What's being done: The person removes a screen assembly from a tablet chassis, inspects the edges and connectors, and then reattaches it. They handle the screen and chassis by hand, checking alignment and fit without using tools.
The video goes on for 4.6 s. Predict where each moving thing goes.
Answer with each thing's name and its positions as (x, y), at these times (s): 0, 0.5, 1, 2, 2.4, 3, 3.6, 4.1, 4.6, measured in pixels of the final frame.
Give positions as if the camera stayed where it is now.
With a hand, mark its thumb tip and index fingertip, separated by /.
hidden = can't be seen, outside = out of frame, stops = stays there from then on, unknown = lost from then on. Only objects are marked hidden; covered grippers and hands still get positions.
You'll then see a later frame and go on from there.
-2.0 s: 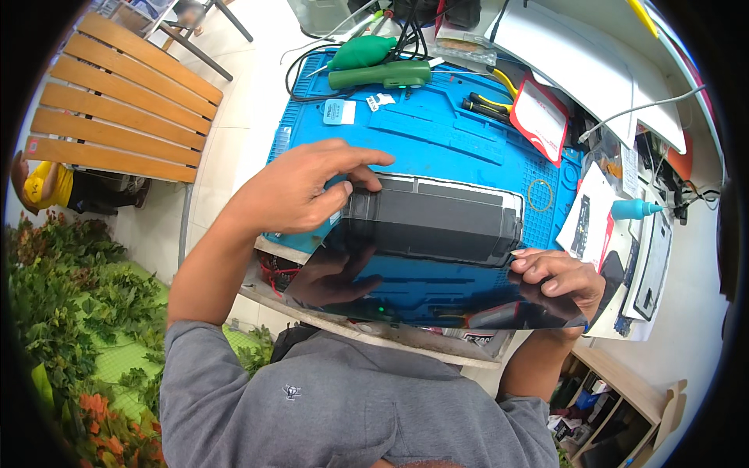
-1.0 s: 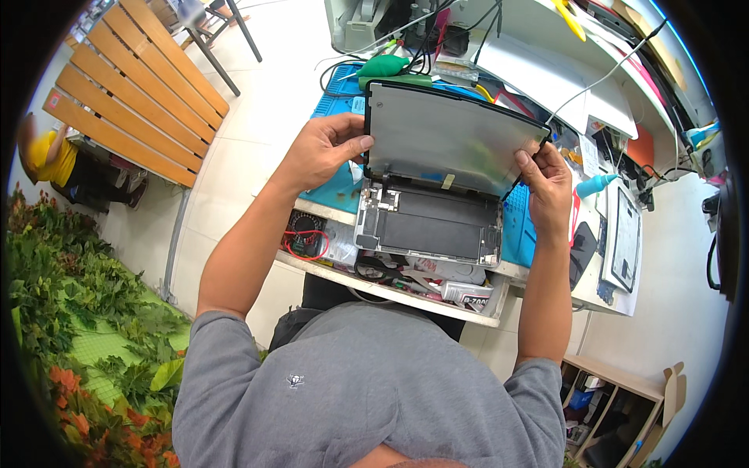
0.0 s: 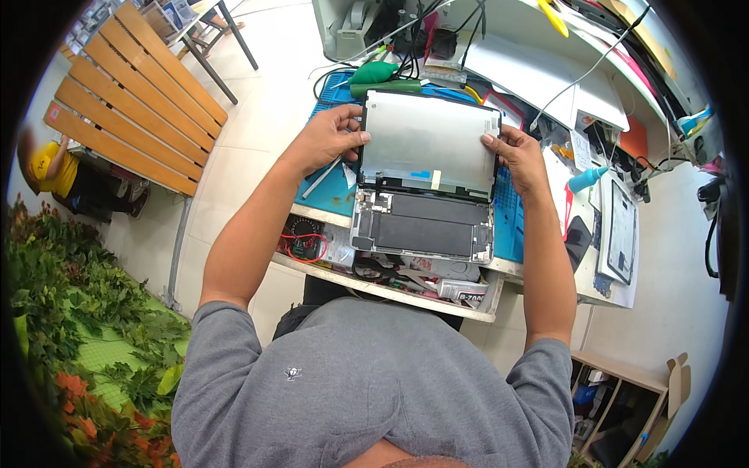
left hand: (371, 135)/(367, 117) (369, 144)/(362, 113) (367, 151)/(360, 124) (428, 170)/(445, 166) (431, 173)/(447, 169) (431, 175)/(449, 165) (427, 179)/(445, 163) (426, 183)/(441, 165) (432, 177)/(444, 161)
right hand: (482, 137)/(485, 129) (478, 145)/(497, 120) (474, 145)/(487, 124) (445, 198)/(449, 188) (444, 197)/(448, 187) (444, 199)/(446, 186) (442, 197)/(444, 188) (443, 198)/(445, 189) (434, 193)/(437, 184)

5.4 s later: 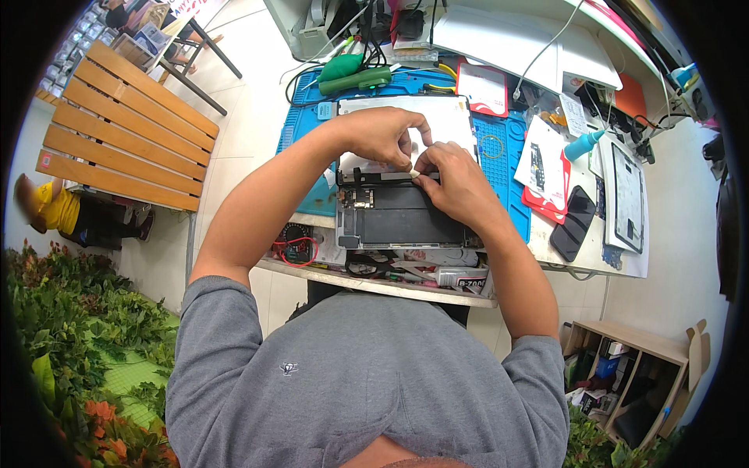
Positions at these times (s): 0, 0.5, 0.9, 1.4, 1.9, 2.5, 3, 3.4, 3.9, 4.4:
left hand: (404, 168)/(422, 143) (403, 169)/(418, 144) (403, 168)/(414, 145) (404, 168)/(412, 144) (405, 169)/(411, 144) (404, 167)/(410, 147) (401, 166)/(407, 152) (399, 164)/(403, 151) (398, 163)/(401, 154) (391, 170)/(401, 159)

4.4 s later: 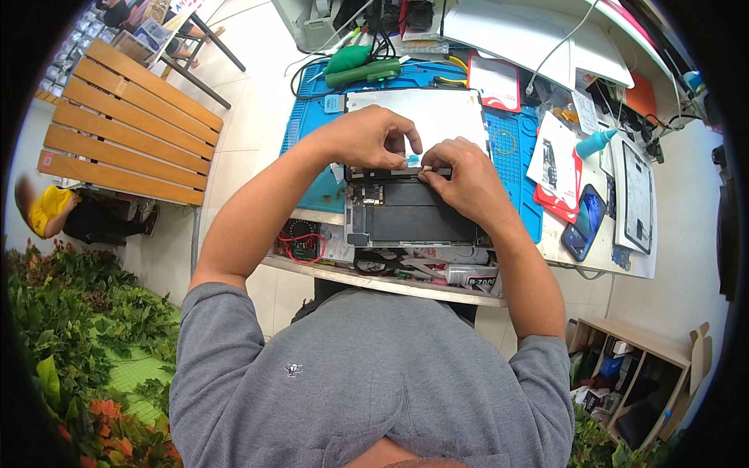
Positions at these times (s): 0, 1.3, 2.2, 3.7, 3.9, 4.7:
left hand: (401, 165)/(411, 154) (402, 163)/(412, 146) (398, 158)/(405, 147) (394, 156)/(399, 145) (393, 155)/(400, 144) (388, 149)/(396, 140)

